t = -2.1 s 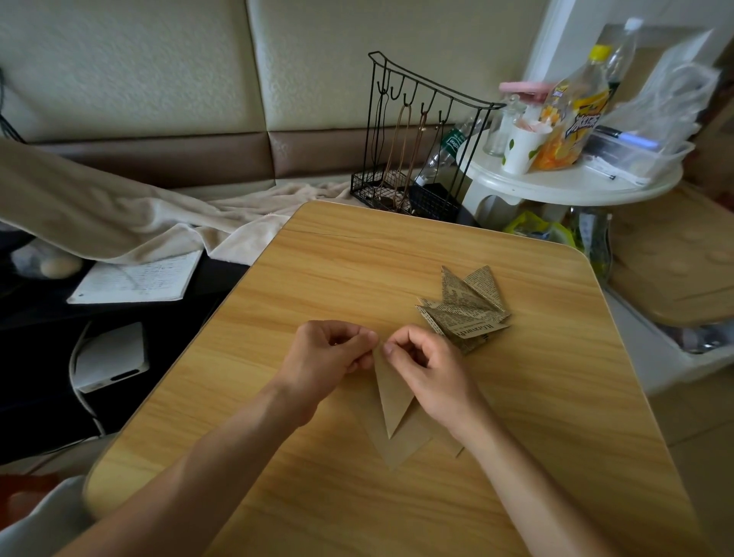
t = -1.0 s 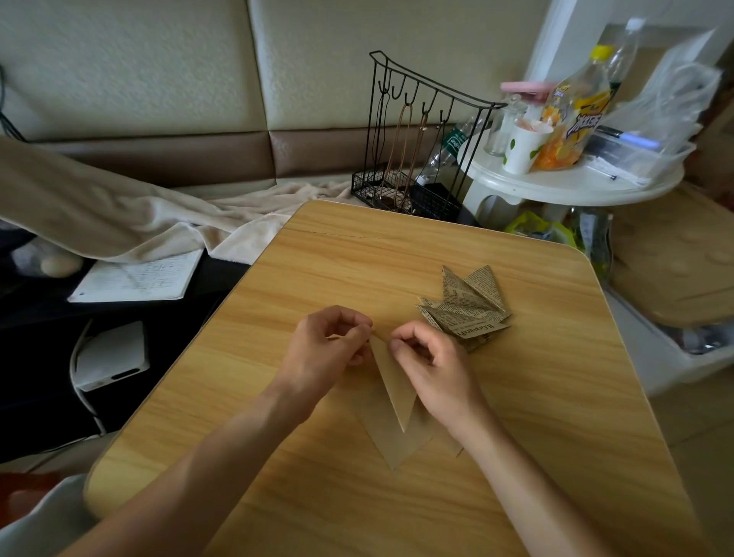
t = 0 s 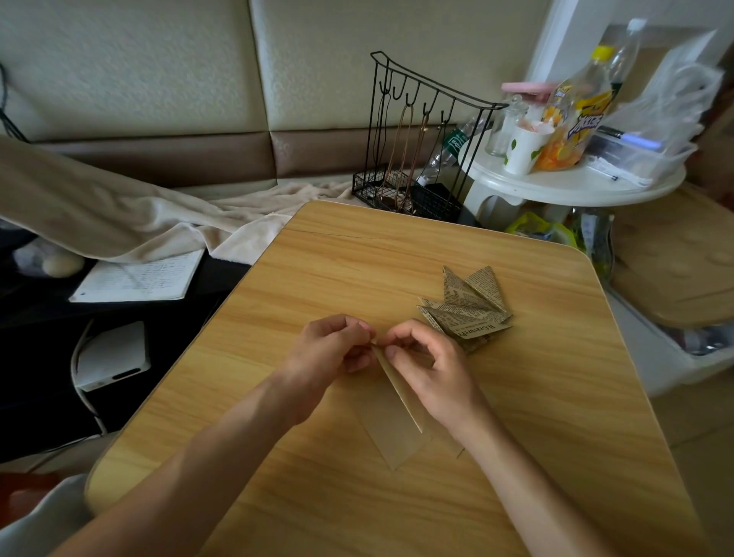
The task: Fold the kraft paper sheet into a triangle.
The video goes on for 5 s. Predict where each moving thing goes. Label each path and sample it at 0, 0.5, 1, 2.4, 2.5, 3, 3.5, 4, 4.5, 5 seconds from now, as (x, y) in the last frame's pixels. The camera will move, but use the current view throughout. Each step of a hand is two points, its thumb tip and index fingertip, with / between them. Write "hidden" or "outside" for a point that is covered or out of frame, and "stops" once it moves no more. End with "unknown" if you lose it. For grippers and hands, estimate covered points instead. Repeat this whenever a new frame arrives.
kraft paper sheet: (400, 386) (402, 390) (391, 360) (386, 346) (385, 346) (387, 342) (379, 342) (387, 337) (393, 335) (394, 347)
left hand: (367, 336)/(375, 337) (374, 342)/(373, 333) (358, 331)/(360, 325) (363, 323)/(367, 328) (358, 324)/(365, 328) (352, 328)/(364, 326) (351, 333)/(357, 328) (344, 327)/(360, 328) (358, 332)/(361, 328) (363, 339)/(364, 334)
right hand: (388, 348)/(381, 347) (388, 343)/(387, 356) (394, 338)/(393, 344) (382, 353)/(386, 327) (384, 353)/(388, 327) (377, 351)/(386, 319) (374, 368)/(394, 347) (395, 346)/(390, 350) (403, 349)/(391, 336) (400, 335)/(413, 319)

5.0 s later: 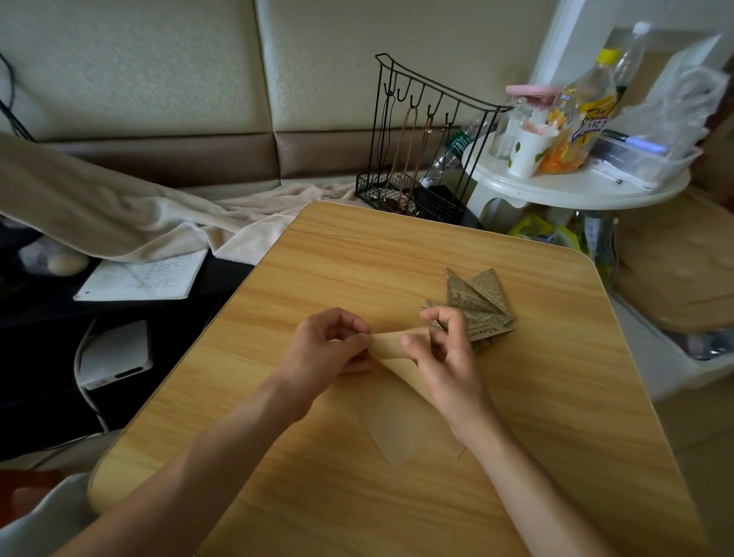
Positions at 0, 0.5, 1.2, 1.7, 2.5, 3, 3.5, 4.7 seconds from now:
kraft paper sheet: (397, 349) (389, 381) (399, 377) (396, 381) (395, 383) (400, 374) (406, 371) (387, 334)
left hand: (366, 340)/(367, 336) (368, 348)/(368, 336) (370, 339)/(369, 342) (366, 351)/(373, 348) (370, 346)/(368, 335) (357, 348)/(374, 344) (372, 348)/(370, 335) (354, 328)/(358, 325)
right hand: (403, 337)/(416, 321) (398, 345)/(394, 336) (401, 344)/(394, 341) (396, 350)/(388, 345) (397, 338)/(389, 339) (393, 344)/(393, 349) (412, 324)/(393, 336) (396, 345)/(404, 345)

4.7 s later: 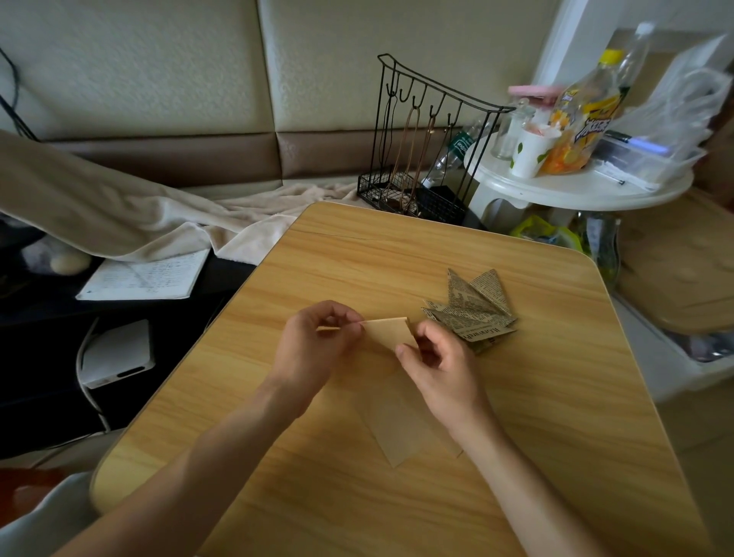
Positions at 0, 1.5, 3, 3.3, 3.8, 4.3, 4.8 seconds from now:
kraft paper sheet: (389, 334) (362, 351) (369, 352) (368, 352) (360, 344) (369, 349) (368, 342)
left hand: (356, 329)/(360, 325) (355, 350)/(361, 319) (356, 349)/(363, 339) (357, 349)/(362, 326) (357, 348)/(335, 310) (354, 355)/(360, 343) (340, 341)/(358, 333)
right hand: (398, 346)/(405, 346) (379, 363)/(374, 347) (393, 368)/(384, 344) (392, 368)/(385, 349) (391, 367)/(383, 345) (395, 368)/(390, 354) (404, 365)/(397, 339)

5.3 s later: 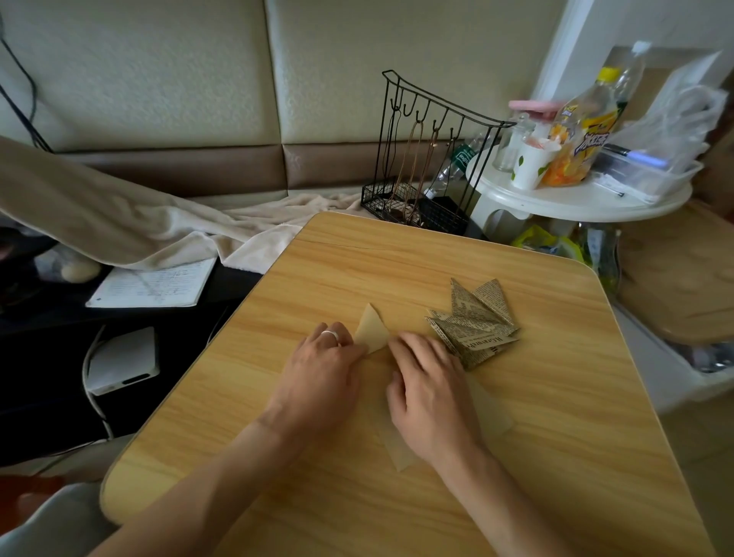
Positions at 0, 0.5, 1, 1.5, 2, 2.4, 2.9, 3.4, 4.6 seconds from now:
kraft paper sheet: (370, 332) (373, 330) (370, 332) (369, 335) (366, 346) (367, 345) (376, 352) (426, 330) (454, 324)
kraft paper sheet: (396, 441) (396, 441) (396, 441) (396, 441) (396, 441) (396, 441) (396, 441) (396, 441) (397, 377)
left hand: (348, 361)/(365, 348) (341, 368)/(364, 363) (338, 360)/(351, 370) (344, 366)/(347, 373) (362, 366)/(353, 336) (353, 347)/(341, 318) (361, 346)/(363, 326) (382, 346)/(385, 340) (367, 362)/(361, 329)
right hand: (397, 378)/(393, 348) (395, 383)/(375, 355) (395, 376)/(398, 345) (393, 377)/(396, 339) (394, 377)/(380, 358) (395, 379)/(377, 360) (396, 359)/(394, 337) (451, 328)/(451, 327) (436, 352)/(439, 340)

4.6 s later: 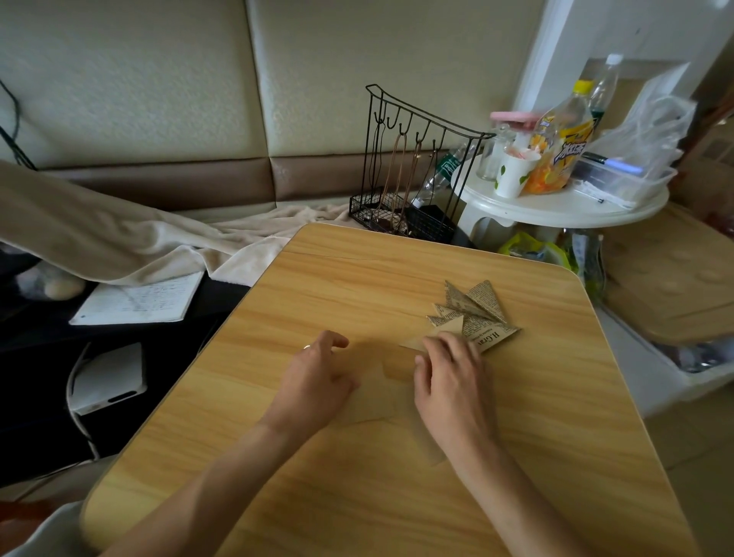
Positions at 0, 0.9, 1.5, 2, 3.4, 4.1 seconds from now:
kraft paper sheet: (438, 333) (420, 330) stops
kraft paper sheet: (374, 390) (344, 353) (360, 357) (346, 355) (355, 387) (353, 378)
left hand: (354, 373)/(348, 340) (325, 366)/(344, 355) (361, 352)/(369, 365) (337, 356)/(346, 349) (366, 361)/(372, 353) (353, 353)/(368, 348)
right hand: (423, 361)/(426, 349) (378, 374)/(374, 368) (389, 358)/(385, 365) (382, 367)/(380, 373) (386, 356)/(393, 370) (385, 359)/(389, 370)

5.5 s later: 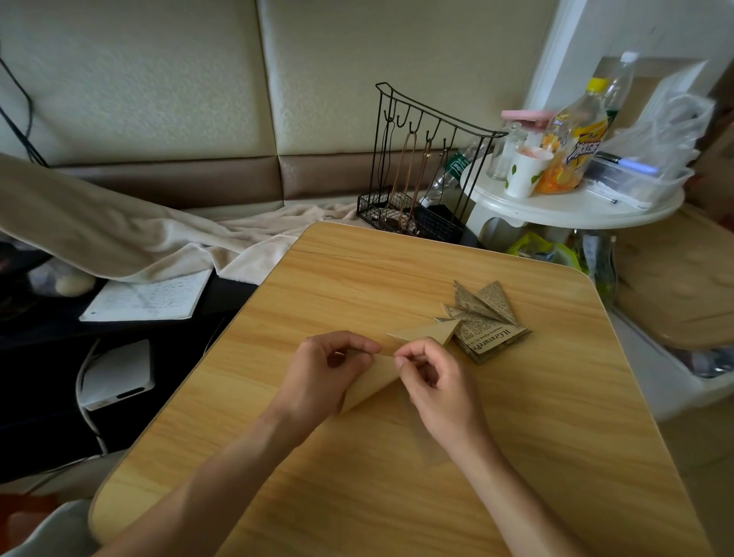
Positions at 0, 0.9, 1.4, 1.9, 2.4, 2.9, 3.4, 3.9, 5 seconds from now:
kraft paper sheet: (372, 379) (372, 378) (374, 382) (375, 387) (377, 384) (384, 380) (383, 375) (383, 364) (367, 370)
left hand: (367, 352)/(380, 347) (366, 354)/(373, 352) (365, 357)/(376, 353) (368, 358)/(380, 365) (369, 359)/(378, 364) (372, 363)/(380, 368) (369, 357)/(375, 363) (365, 361)/(369, 362) (358, 340)/(363, 353)
right hand: (398, 361)/(396, 362) (403, 355)/(399, 369) (411, 353)/(406, 364) (406, 349)/(411, 372) (408, 346)/(413, 370) (401, 349)/(415, 379) (395, 357)/(415, 385) (394, 358)/(405, 383) (400, 377)/(411, 395)

